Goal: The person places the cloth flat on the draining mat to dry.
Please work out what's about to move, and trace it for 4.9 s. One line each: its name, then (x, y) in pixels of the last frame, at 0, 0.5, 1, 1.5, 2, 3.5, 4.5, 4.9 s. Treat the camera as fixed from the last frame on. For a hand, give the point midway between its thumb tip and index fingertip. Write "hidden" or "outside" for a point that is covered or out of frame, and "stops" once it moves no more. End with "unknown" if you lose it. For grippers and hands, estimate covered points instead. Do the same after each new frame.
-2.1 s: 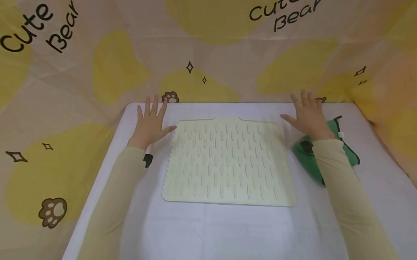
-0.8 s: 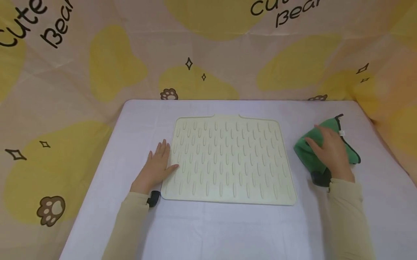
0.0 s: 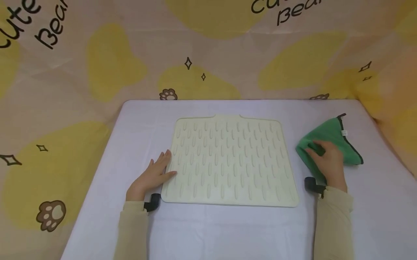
green cloth with dark trim: (328, 148) (328, 147) (328, 148) (319, 149) (309, 148) (298, 150) (277, 154) (262, 152)
right hand: (310, 145) (306, 147) (315, 143) (322, 137) (322, 134) (319, 131) (295, 136) (278, 131)

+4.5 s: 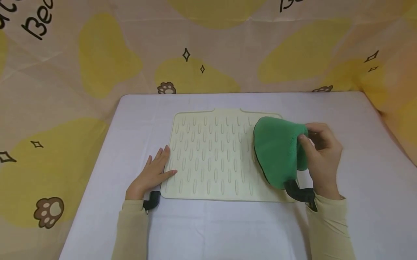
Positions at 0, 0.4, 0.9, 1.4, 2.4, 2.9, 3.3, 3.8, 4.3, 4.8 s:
green cloth with dark trim: (279, 149) (263, 147) (241, 145) (232, 146) (228, 151) (226, 154) (230, 151) (228, 152) stops
left hand: (169, 159) (169, 159) (169, 159) (169, 158) (204, 138) (206, 146) (207, 147) (203, 146) (205, 142) (200, 141)
right hand: (298, 130) (280, 125) (255, 121) (244, 123) (232, 134) (229, 148) (253, 137) (262, 148) (258, 145) (258, 134)

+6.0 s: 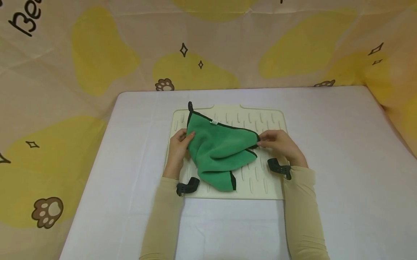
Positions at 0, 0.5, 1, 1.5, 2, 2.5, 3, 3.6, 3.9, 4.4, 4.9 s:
green cloth with dark trim: (218, 147) (217, 146) (220, 145) (217, 146) (216, 145) (221, 143) (223, 149) (225, 149) (225, 146) (223, 139) (223, 140)
left hand: (192, 132) (189, 131) (189, 131) (185, 131) (181, 130) (183, 131) (186, 136) (185, 134) (182, 130) (183, 122) (183, 130)
right hand: (255, 142) (257, 133) (265, 125) (256, 137) (259, 146) (267, 124) (266, 132) (267, 129) (265, 125) (263, 112) (262, 126)

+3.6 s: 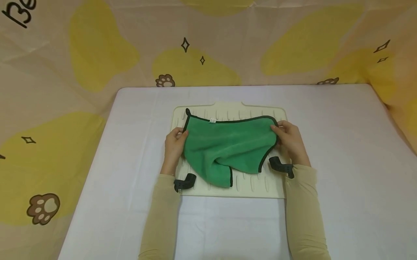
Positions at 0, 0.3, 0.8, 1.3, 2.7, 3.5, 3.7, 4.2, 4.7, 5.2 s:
green cloth with dark trim: (226, 147) (226, 144) (225, 137) (224, 138) (225, 137) (226, 138) (226, 138) (228, 141) stops
left hand: (186, 131) (183, 127) (184, 119) (184, 128) (179, 135) (180, 143) (179, 143) (179, 143) (183, 158) (180, 151)
right hand: (270, 127) (268, 123) (266, 110) (264, 124) (272, 143) (267, 158) (270, 158) (279, 164) (274, 167) (280, 166)

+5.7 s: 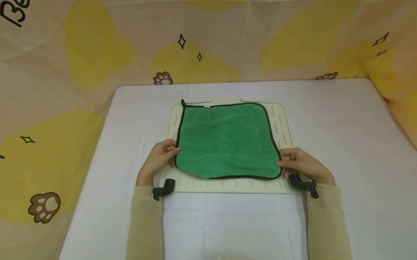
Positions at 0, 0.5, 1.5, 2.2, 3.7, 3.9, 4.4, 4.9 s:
left hand: (178, 150) (178, 154) (178, 157) (180, 122) (181, 149) (184, 160) (185, 165) (184, 167)
right hand: (280, 165) (274, 167) (276, 164) (264, 122) (266, 130) (268, 138) (274, 160) (274, 168)

